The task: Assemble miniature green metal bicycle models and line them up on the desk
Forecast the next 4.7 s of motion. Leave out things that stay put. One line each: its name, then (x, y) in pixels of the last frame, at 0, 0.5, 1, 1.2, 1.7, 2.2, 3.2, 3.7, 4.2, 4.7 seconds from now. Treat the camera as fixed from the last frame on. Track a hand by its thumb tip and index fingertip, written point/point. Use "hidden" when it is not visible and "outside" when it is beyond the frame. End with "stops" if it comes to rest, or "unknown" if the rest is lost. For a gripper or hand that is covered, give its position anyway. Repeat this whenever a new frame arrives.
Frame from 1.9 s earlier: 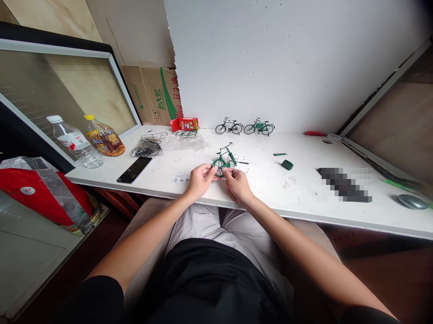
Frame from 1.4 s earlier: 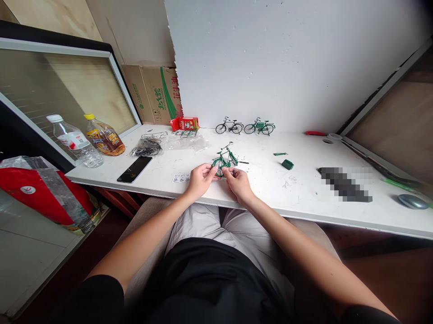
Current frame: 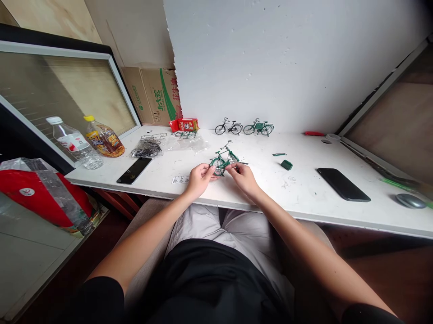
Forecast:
green miniature bicycle model: (223, 160) (221, 156) (222, 156) (216, 154) (217, 156) (219, 157) (221, 157) (221, 156) (221, 160) (220, 160)
left hand: (217, 166)/(213, 170) (213, 164)/(210, 167) (212, 164)/(210, 167) (207, 161)/(207, 165) (208, 161)/(207, 165) (211, 162)/(209, 166) (212, 163)/(210, 165) (213, 163)/(212, 167) (216, 167)/(212, 170) (216, 167)/(213, 172)
right hand: (228, 166)/(226, 169) (232, 169)/(228, 170) (228, 176)/(223, 175) (218, 180)/(215, 181) (211, 185)/(210, 187) (216, 186)/(212, 186) (214, 184)/(213, 186) (217, 171)/(217, 174) (221, 165)/(221, 173) (220, 165)/(223, 175)

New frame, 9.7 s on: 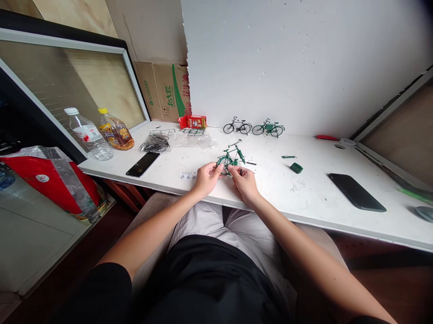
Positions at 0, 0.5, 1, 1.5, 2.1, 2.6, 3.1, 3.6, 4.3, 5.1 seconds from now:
right hand: (228, 164)/(230, 175) (228, 164)/(231, 175) (229, 164)/(229, 174) (227, 166)/(227, 171) (228, 164)/(230, 173) (228, 165)/(230, 173) (228, 165)/(230, 173) (244, 153)/(238, 159) stops

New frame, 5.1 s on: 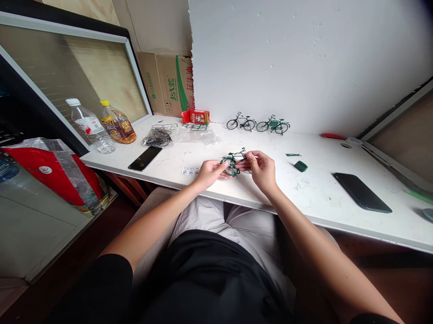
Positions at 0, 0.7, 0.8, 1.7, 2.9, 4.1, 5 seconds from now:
small thin screwdriver: (251, 157) (249, 158) (249, 158) (239, 164) stops
right hand: (249, 152)/(244, 157) (247, 155)/(243, 158) (247, 155)/(244, 157) (242, 159)/(246, 172) (239, 163)/(249, 176) stops

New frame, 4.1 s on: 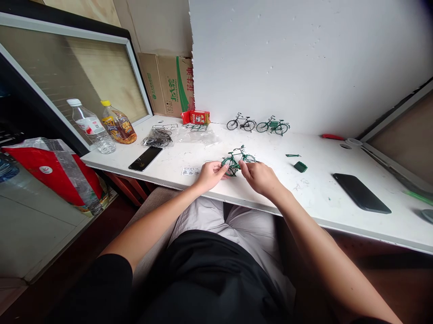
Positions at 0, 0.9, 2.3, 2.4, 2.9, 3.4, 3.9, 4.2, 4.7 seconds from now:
small thin screwdriver: (238, 166) (238, 166) (237, 167) (235, 167) (234, 169) (233, 169) stops
right hand: (239, 162)/(245, 178) (240, 164)/(247, 178) (238, 168)/(241, 174) (239, 169)/(241, 174) (236, 169)/(239, 180) (236, 171)/(239, 177) (233, 170)/(232, 182) (233, 166)/(232, 180) (231, 170)/(233, 183)

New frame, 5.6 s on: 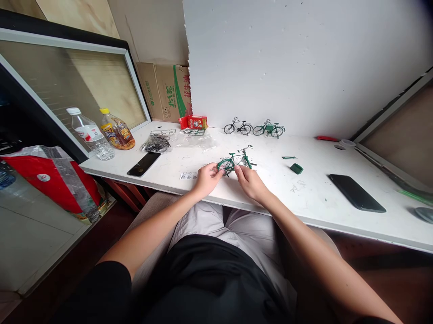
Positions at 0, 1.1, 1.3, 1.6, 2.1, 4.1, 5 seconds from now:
green miniature bicycle model: (234, 162) (236, 165) (235, 165) (235, 165) (237, 164) (221, 175) (221, 175)
left hand: (226, 170)/(223, 171) (227, 169)/(224, 170) (228, 171)/(224, 170) (228, 172)/(224, 170) (227, 169)/(223, 168) (215, 166)/(213, 166) (215, 165)/(212, 167)
right hand: (235, 166)/(240, 178) (237, 167)/(249, 159) (237, 167)/(249, 159) (237, 167)/(250, 160) (244, 162)/(258, 165) unknown

